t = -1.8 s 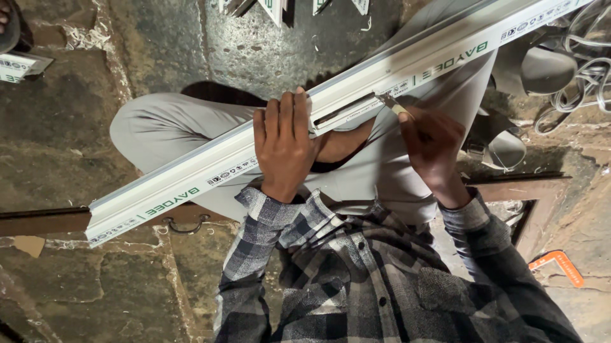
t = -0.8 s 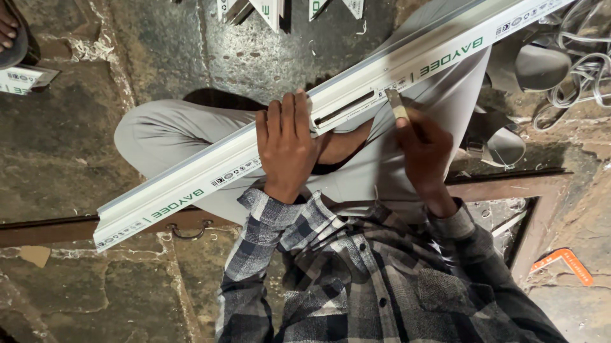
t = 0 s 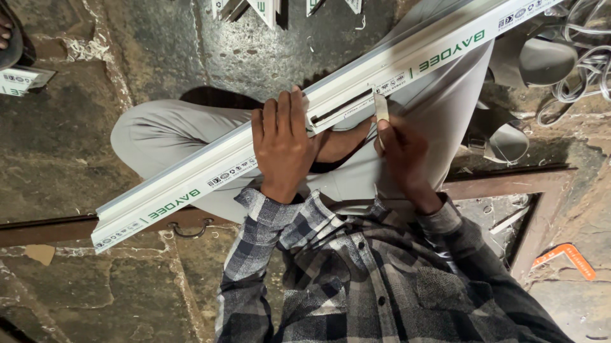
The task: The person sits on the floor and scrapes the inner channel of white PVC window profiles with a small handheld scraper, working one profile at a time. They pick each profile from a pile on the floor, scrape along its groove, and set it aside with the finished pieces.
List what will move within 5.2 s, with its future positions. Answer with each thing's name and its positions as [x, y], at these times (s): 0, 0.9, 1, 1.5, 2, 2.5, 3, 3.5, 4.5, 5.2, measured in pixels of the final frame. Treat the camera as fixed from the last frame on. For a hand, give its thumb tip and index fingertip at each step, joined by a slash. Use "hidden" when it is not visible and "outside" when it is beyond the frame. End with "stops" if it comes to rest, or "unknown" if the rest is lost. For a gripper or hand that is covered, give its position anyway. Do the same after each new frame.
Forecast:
small handheld scraper blade: [382, 110] [387, 108] [380, 114] [388, 110] [381, 112] [341, 144] [430, 105] [370, 103] [376, 117] [379, 105]
right hand: [384, 123]/[376, 118] [389, 124]/[379, 123] [383, 127]/[373, 126] [391, 121]/[378, 119] [382, 123]/[375, 132] [347, 152]/[339, 153] [417, 108]/[419, 104] [369, 95]/[366, 87] [363, 122]/[375, 106] [383, 110]/[388, 108]

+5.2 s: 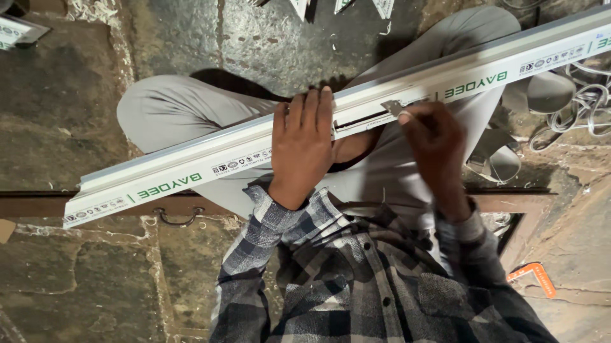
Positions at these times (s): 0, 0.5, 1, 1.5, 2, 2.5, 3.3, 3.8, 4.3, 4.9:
small handheld scraper blade: [400, 112] [408, 87] [415, 87] [407, 87] [401, 90] [397, 90] [394, 92] [392, 90] [396, 86] [385, 94]
left hand: [343, 139]/[325, 89] [359, 127]/[332, 89] [356, 129]/[331, 89] [357, 128]/[330, 89] [358, 127]/[330, 89] [357, 128]/[331, 89] [359, 125]/[329, 87] [358, 127]/[331, 81] [359, 123]/[328, 80] [357, 128]/[317, 82]
right hand: [404, 118]/[409, 116] [408, 95]/[412, 94] [408, 91]/[417, 81] [402, 91]/[406, 83] [392, 94]/[404, 90] [389, 97]/[402, 90] [388, 99]/[397, 90] [384, 97]/[391, 88] [386, 97]/[392, 89] [371, 103]/[373, 97]

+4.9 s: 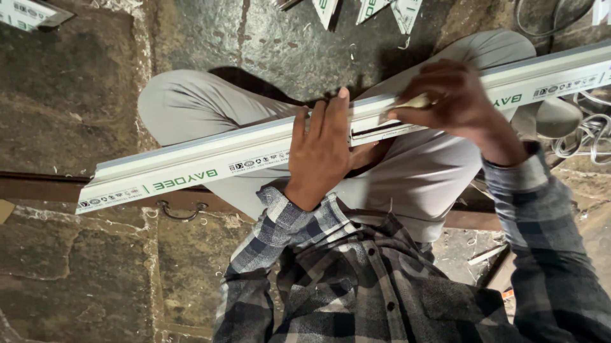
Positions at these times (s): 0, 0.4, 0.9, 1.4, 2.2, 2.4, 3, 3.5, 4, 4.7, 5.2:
long white PVC window profile: [379, 120] [378, 121] [380, 119] [383, 118] [380, 116] [385, 114] [371, 119] [362, 123] [367, 112] [364, 117] [365, 120]
small handheld scraper blade: [403, 108] [387, 112] [406, 83] [419, 77] [466, 37] [469, 31] [505, 99] [429, 149] [452, 121] [447, 102] [441, 109]
left hand: [373, 139]/[340, 91] [372, 135]/[338, 89] [375, 137]/[347, 96] [357, 111]/[355, 102] [344, 123]/[322, 104] [355, 143]/[338, 101] [335, 153]/[312, 125] [324, 154]/[299, 132] [329, 115]/[295, 116] [332, 134]/[288, 125] [334, 148]/[293, 126]
right hand: [389, 115]/[391, 110] [376, 117]/[389, 110] [411, 82]/[415, 75] [407, 79]/[413, 70] [459, 34]/[463, 27] [476, 33]/[485, 8] [475, 115]/[496, 91] [437, 166]/[433, 139] [455, 122]/[458, 118] [453, 95]/[452, 100] [442, 101]/[443, 104]

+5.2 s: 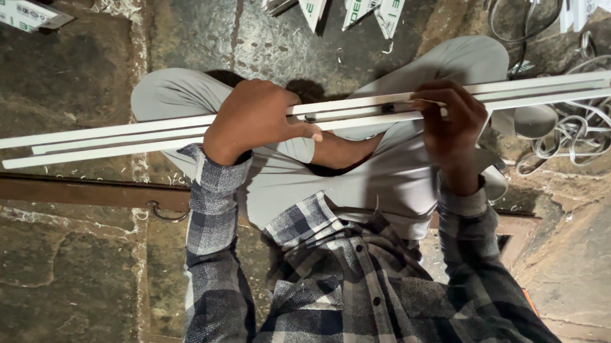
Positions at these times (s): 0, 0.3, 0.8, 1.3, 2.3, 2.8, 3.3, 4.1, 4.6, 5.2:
long white PVC window profile: [349, 114] [350, 115] [345, 118] [354, 127] [353, 130] [357, 129] [357, 127] [359, 123] stops
small handheld scraper blade: [420, 103] [418, 102] [404, 119] [423, 157] [409, 158] [366, 162] [351, 175] [402, 146] [345, 155] [367, 149]
left hand: [319, 140]/[280, 120] [321, 144]/[274, 124] [322, 146]/[288, 118] [318, 153]/[296, 116] [320, 154]/[297, 116] [320, 154]/[296, 117] [326, 150]/[295, 117] [326, 145]/[294, 119] stops
right hand: [422, 95]/[422, 97] [416, 96]/[417, 97] [410, 118]/[412, 119] [421, 163]/[425, 158] [407, 175]/[407, 159] [371, 177]/[369, 166] [355, 191]/[354, 178] [400, 164]/[400, 158] [352, 172]/[351, 163] [371, 166]/[366, 157]

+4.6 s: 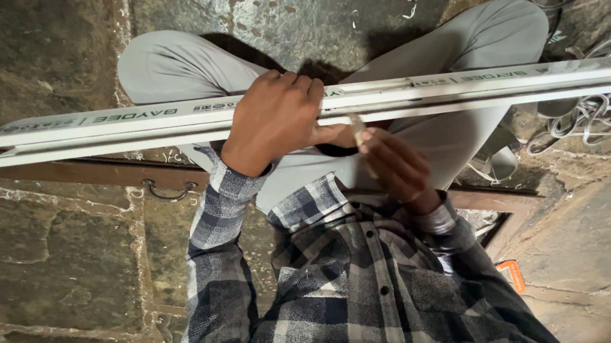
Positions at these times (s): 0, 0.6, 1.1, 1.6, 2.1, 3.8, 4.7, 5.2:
long white PVC window profile: [379, 101] [379, 99] [378, 101] [375, 99] [313, 91] [110, 124] stops
long white PVC window profile: hidden hidden hidden hidden hidden outside outside [151, 75]
small handheld scraper blade: [361, 136] [386, 130] [383, 134] [379, 131] hidden [356, 122] [423, 46] [425, 139]
left hand: [344, 126]/[304, 98] [346, 126]/[306, 95] [344, 126]/[309, 93] [345, 125]/[312, 93] [196, 118]/[147, 68] outside outside [359, 100]/[364, 94]
right hand: [368, 155]/[367, 146] [390, 149]/[386, 140] [392, 151]/[389, 146] [399, 153]/[390, 143] [538, 85]/[528, 66] [356, 124]/[350, 118] [448, 40]/[422, 40] [421, 136]/[412, 113]

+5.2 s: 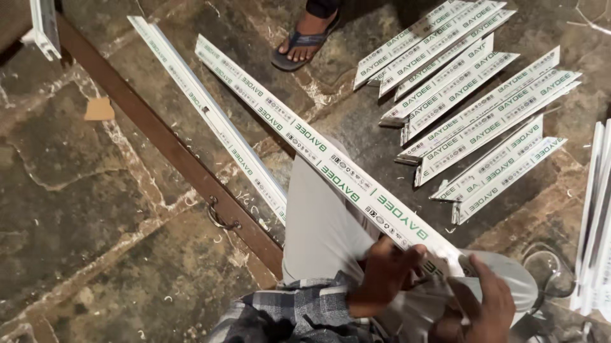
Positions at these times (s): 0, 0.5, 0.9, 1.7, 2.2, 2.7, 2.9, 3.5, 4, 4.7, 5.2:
long white PVC window profile: [323, 160] [313, 145] [354, 152] [408, 246] [409, 247] stops
small handheld scraper blade: [465, 293] [472, 251] [540, 260] [512, 325] [435, 296] [452, 293] [447, 275] [446, 270] [446, 271] [439, 268] [440, 272]
left hand: [422, 251]/[420, 254] [304, 193]/[313, 195] [282, 83]/[308, 85] [374, 220]/[373, 219] [376, 222]/[375, 213] [375, 221]/[373, 217] [374, 221]/[372, 215] [380, 222]/[378, 214] stops
right hand: [463, 290]/[463, 271] [481, 239]/[478, 239] [542, 268]/[538, 281] [510, 331]/[506, 327] [435, 306]/[440, 300] [451, 296]/[453, 293] [453, 282]/[458, 279] [449, 274]/[453, 273] [448, 272]/[452, 275] [446, 273]/[453, 275] [443, 274]/[447, 279]

